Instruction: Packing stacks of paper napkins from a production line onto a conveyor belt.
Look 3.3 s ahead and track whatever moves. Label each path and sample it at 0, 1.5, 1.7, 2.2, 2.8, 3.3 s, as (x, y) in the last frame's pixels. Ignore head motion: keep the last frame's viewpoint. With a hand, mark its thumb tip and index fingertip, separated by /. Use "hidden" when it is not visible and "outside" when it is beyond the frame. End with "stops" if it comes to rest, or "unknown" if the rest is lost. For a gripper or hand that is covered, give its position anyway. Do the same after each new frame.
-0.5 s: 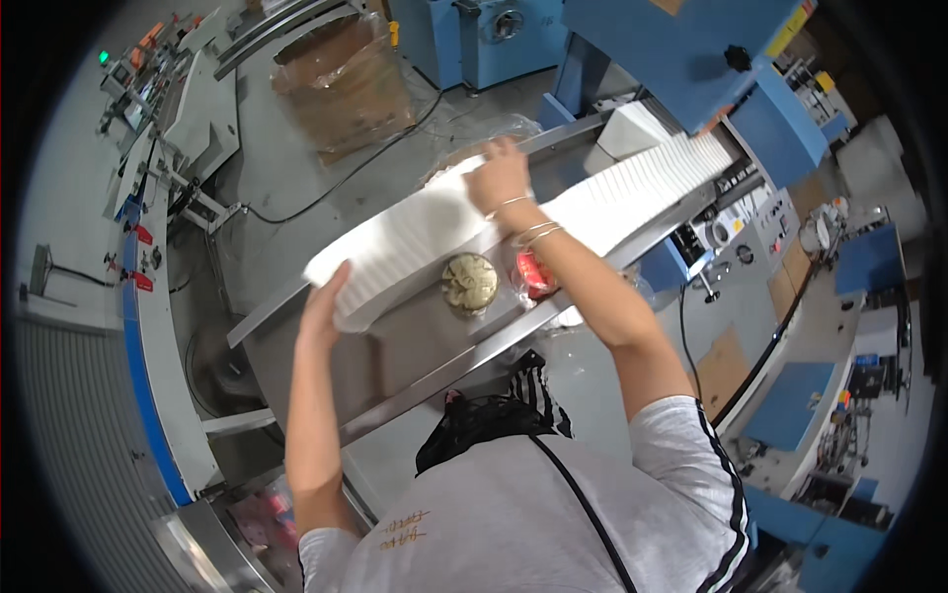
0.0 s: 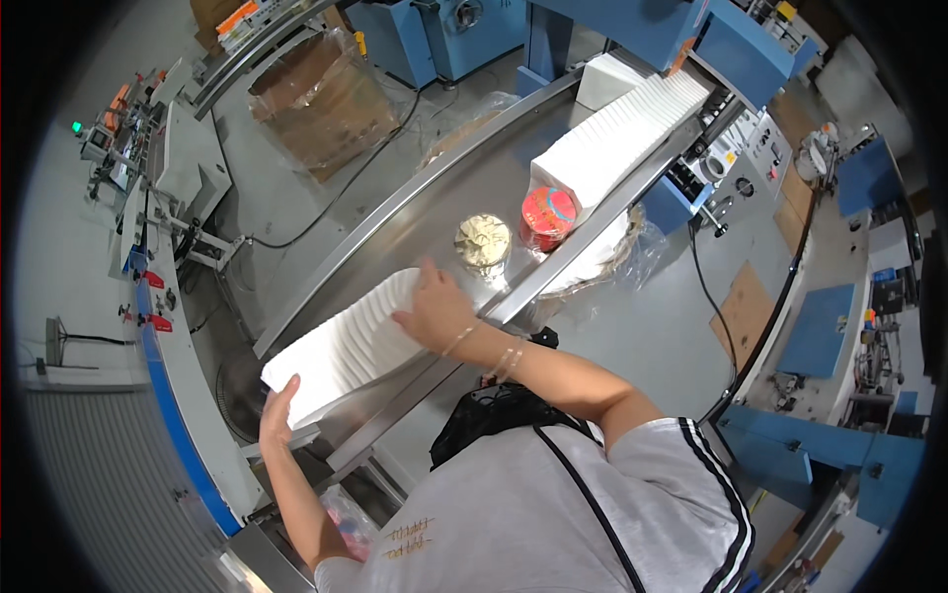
long stack of white napkins: (353, 353) (427, 315) (429, 310) (430, 316) (432, 303) (384, 344)
blue can with yellowish top: (483, 245) (481, 186) (508, 153) (580, 113) (572, 108) (572, 108)
left hand: (294, 378)/(294, 370) (360, 357)/(345, 358) (360, 355)/(346, 356) (360, 359)/(346, 358) (364, 348)/(339, 349) (319, 393)/(312, 379)
right hand: (395, 318)/(417, 301) (488, 200)/(451, 178) (510, 171)/(492, 134) (553, 124)/(555, 119) (509, 247)/(532, 238) (448, 242)/(457, 251)

